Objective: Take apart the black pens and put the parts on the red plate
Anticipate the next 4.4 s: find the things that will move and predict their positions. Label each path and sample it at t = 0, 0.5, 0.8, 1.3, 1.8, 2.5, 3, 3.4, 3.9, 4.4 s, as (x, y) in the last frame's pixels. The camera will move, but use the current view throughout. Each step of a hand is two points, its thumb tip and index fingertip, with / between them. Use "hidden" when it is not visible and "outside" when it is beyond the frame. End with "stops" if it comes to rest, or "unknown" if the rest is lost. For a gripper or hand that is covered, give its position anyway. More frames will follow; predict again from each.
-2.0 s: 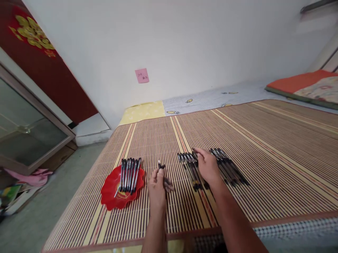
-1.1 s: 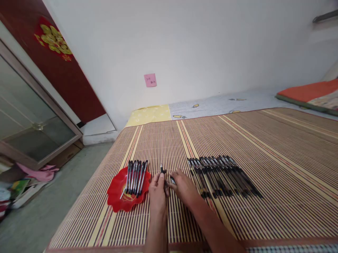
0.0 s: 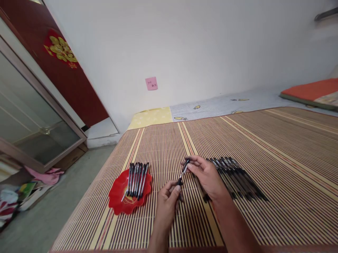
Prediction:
black pen with clear barrel: (178, 185) (180, 186) (180, 185) (180, 186) (130, 180) (126, 182) stops
black pen cap: (185, 167) (183, 172) (181, 175) (181, 177) (129, 168) stops
left hand: (181, 185)/(183, 185) (181, 184)/(181, 183) (180, 184)/(180, 185) (182, 184)/(181, 186) (133, 177)/(132, 178) (127, 174)/(127, 175) (112, 176)/(115, 179) (137, 171)/(149, 159) (157, 173)/(167, 170) (163, 176)/(168, 176)
right hand: (187, 164)/(185, 158) (184, 169)/(182, 165) (182, 175)/(180, 172) (182, 176)/(180, 173) (187, 168)/(184, 164) (186, 169)/(184, 166) (185, 169)/(183, 166) (184, 165)/(179, 167) (229, 153)/(219, 153) (210, 156)/(208, 156)

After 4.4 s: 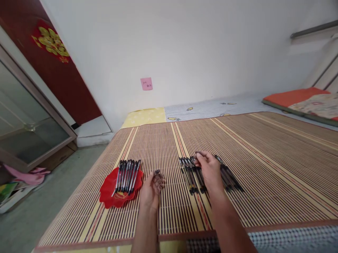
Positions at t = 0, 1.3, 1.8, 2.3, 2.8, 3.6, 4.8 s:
black pen with clear barrel: (187, 179) (168, 180) (159, 178) (159, 178) (158, 178) (154, 176) (168, 177)
thin pen refill with tip: hidden hidden hidden (184, 172) (180, 174) (165, 173) (191, 157)
left hand: (154, 173)/(159, 172) (164, 172)/(166, 176) (162, 172)/(164, 176) (162, 172)/(164, 176) (162, 172)/(163, 178) (164, 174)/(162, 171) (168, 175)/(172, 175)
right hand: (196, 153)/(196, 154) (168, 173)/(168, 178) (189, 169)/(185, 168) (185, 173)/(182, 174) (182, 178)/(182, 178) (163, 176)/(166, 174) (200, 149)/(201, 150)

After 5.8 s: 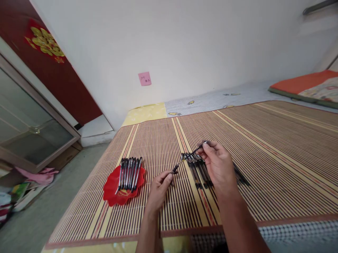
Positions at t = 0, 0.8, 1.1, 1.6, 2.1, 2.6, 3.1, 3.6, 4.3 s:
black pen with clear barrel: (172, 175) (173, 175) (173, 175) (172, 177) (172, 178) (172, 178) (172, 177) (173, 177) (161, 172)
thin pen refill with tip: (192, 153) (192, 153) (193, 153) (178, 165) hidden hidden hidden hidden hidden
left hand: (172, 175)/(176, 172) (173, 174)/(177, 173) (173, 174)/(177, 173) (172, 172)/(178, 178) (174, 174)/(175, 178) (176, 174)/(175, 178) (175, 175)/(175, 178) (176, 175)/(175, 178) (164, 168)/(162, 173)
right hand: (202, 144)/(204, 143) (203, 144)/(204, 143) (202, 144)/(203, 142) (180, 159)/(179, 157) (177, 160)/(177, 159) (177, 160)/(174, 158) (177, 161)/(174, 159) (176, 162)/(175, 161) (186, 159)/(181, 153)

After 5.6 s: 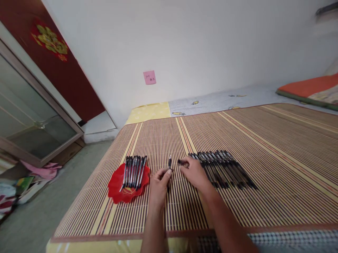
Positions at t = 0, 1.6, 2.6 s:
black pen with clear barrel: (169, 175) (132, 170) (130, 176)
black pen cap: (170, 163) (134, 157) (131, 163)
left hand: (172, 170)/(173, 171) (135, 167)/(135, 168) (133, 181)/(133, 181)

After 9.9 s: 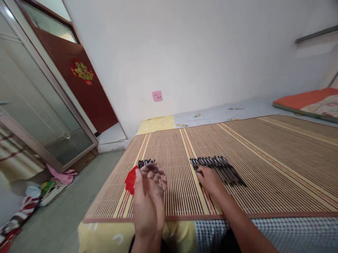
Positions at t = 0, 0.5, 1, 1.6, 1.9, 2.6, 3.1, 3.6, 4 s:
black pen with clear barrel: (198, 174) (198, 174) (194, 175) (172, 182) (173, 182) (174, 182) stops
thin pen refill with tip: hidden hidden hidden hidden hidden (197, 171) (191, 173) (179, 170) (184, 171)
left hand: (139, 167)/(152, 166) (164, 167)/(168, 173) (172, 174)/(174, 180) (171, 173)/(172, 180) (172, 173)/(173, 180) (172, 173)/(173, 181) (173, 173)/(175, 177) (180, 177)/(179, 179) (182, 180)/(181, 182)
right hand: (200, 173)/(198, 176) (196, 174)/(196, 175) (195, 176)/(196, 179) (194, 172)/(193, 172) (201, 173)/(200, 173) (198, 174)/(196, 172) (195, 175)/(195, 177) (178, 169)/(180, 171) (187, 162)/(186, 162)

